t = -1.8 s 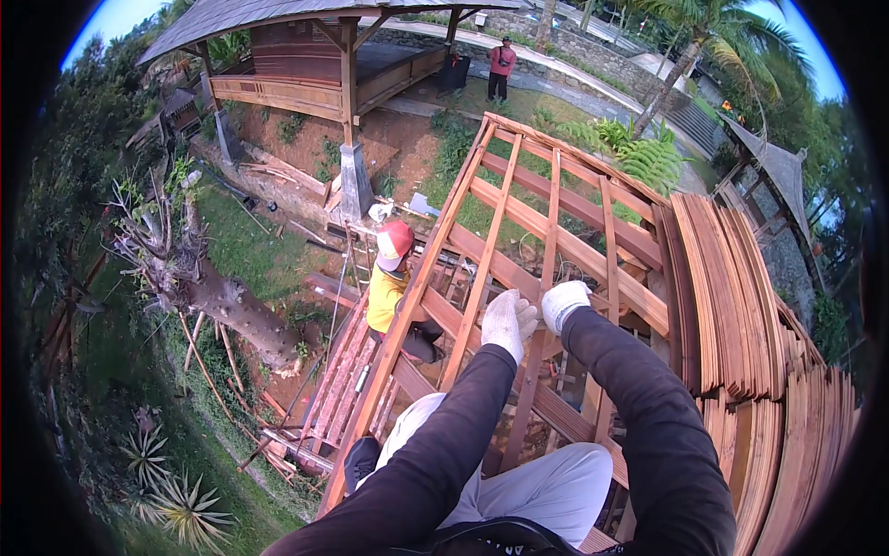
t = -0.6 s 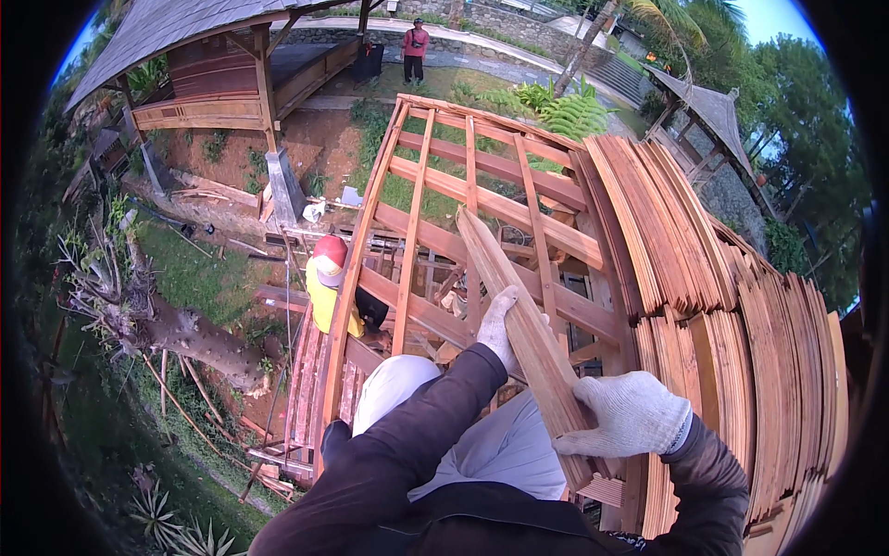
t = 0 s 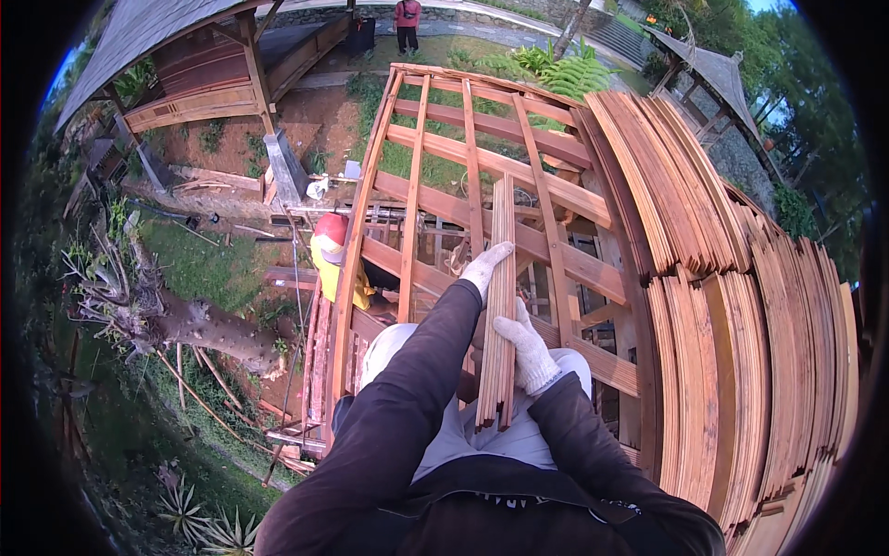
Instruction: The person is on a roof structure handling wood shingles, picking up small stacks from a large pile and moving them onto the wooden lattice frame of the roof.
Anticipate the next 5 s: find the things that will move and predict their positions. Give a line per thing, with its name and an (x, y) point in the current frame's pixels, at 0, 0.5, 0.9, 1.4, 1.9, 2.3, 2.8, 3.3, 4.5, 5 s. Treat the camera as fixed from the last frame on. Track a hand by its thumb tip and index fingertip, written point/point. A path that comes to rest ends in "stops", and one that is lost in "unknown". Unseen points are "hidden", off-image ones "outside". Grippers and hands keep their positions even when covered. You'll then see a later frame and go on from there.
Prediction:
long bundle of wood shingles: (499, 299) (482, 288) (485, 259) (485, 261) (488, 251) stops
left hand: (505, 243)/(509, 245) (475, 236)/(485, 238) (478, 250)/(489, 256) (477, 265)/(488, 269) (478, 254)/(487, 260) (479, 274)/(484, 274) (470, 263)/(480, 262) (472, 267)/(471, 274) (502, 281)/(482, 284) (496, 297)/(472, 292)
right hand: (500, 322)/(504, 296) (484, 303)/(492, 283) (484, 271)/(489, 252) (486, 274)/(493, 265) (488, 264)/(492, 257) (489, 271)/(494, 262) (487, 260)/(497, 255) (483, 263)/(494, 260) (509, 259)/(491, 260) (497, 263)/(490, 266)

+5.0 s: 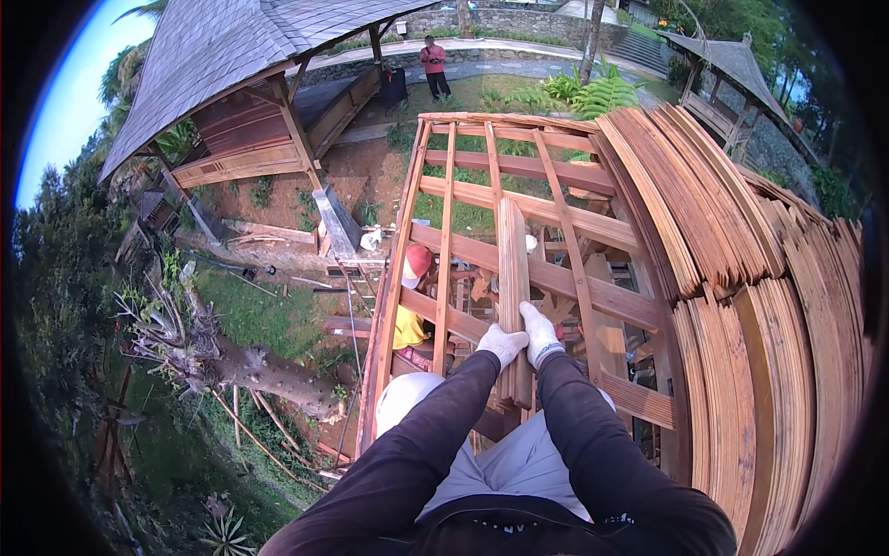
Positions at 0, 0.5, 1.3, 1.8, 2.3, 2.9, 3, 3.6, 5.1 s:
long bundle of wood shingles: (513, 295) (514, 295) (515, 297) (518, 278) (517, 277) (588, 312) (625, 313) hidden hidden
left hand: (525, 337)/(504, 333) (525, 335)/(505, 334) (535, 346)/(511, 343) (535, 351)/(522, 338) (519, 347)/(499, 315) (501, 354)/(521, 358) (498, 338)/(514, 345) (464, 348)/(459, 354) (437, 334)/(438, 338)
right hand: (525, 303)/(520, 306) (516, 298)/(526, 298) (510, 319)/(540, 305) (511, 322)/(546, 298) (504, 305)/(521, 304) (586, 355)/(595, 340) (644, 376)/(650, 353) unknown

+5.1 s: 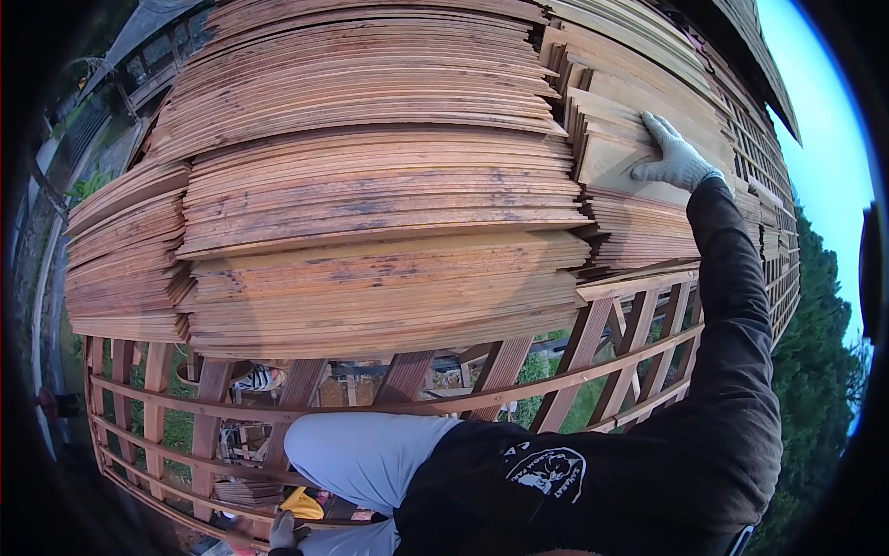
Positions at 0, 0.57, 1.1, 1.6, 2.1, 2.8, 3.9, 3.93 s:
left hand: (284, 514)/(288, 509) (282, 497)/(280, 494) (256, 497)/(262, 489) (248, 482)/(243, 463) (247, 483)/(246, 462) (246, 491)/(246, 468) (253, 479)/(250, 459) (252, 479)/(249, 458)
right hand: (642, 174)/(649, 114) (381, 193)/(303, 126) (219, 494)/(182, 439) (244, 491)/(230, 463) (243, 490)/(231, 463) (242, 491)/(230, 463) (228, 482)/(233, 465) (231, 484)/(233, 465)

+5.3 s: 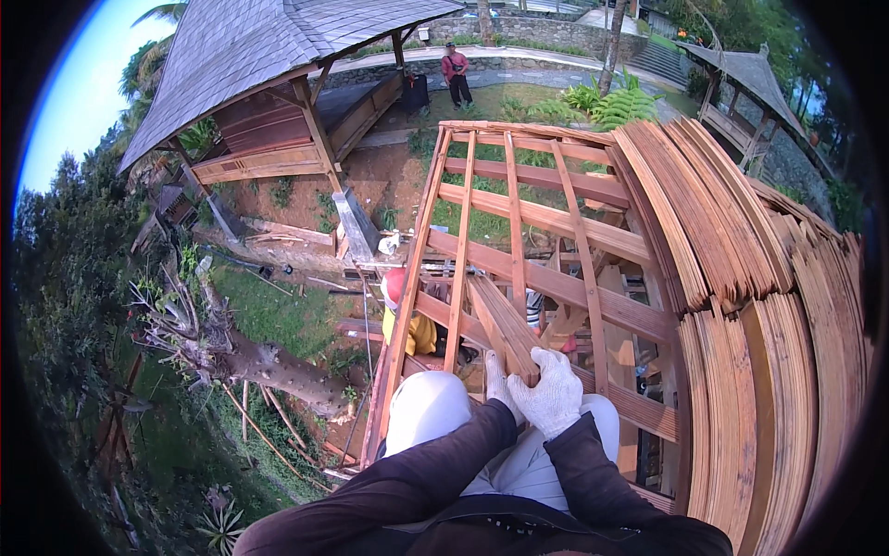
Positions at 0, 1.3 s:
thick reddish stack of wood shingles: (506, 328) (510, 352)
right hand: (516, 378)/(540, 354) (505, 325)/(510, 328)

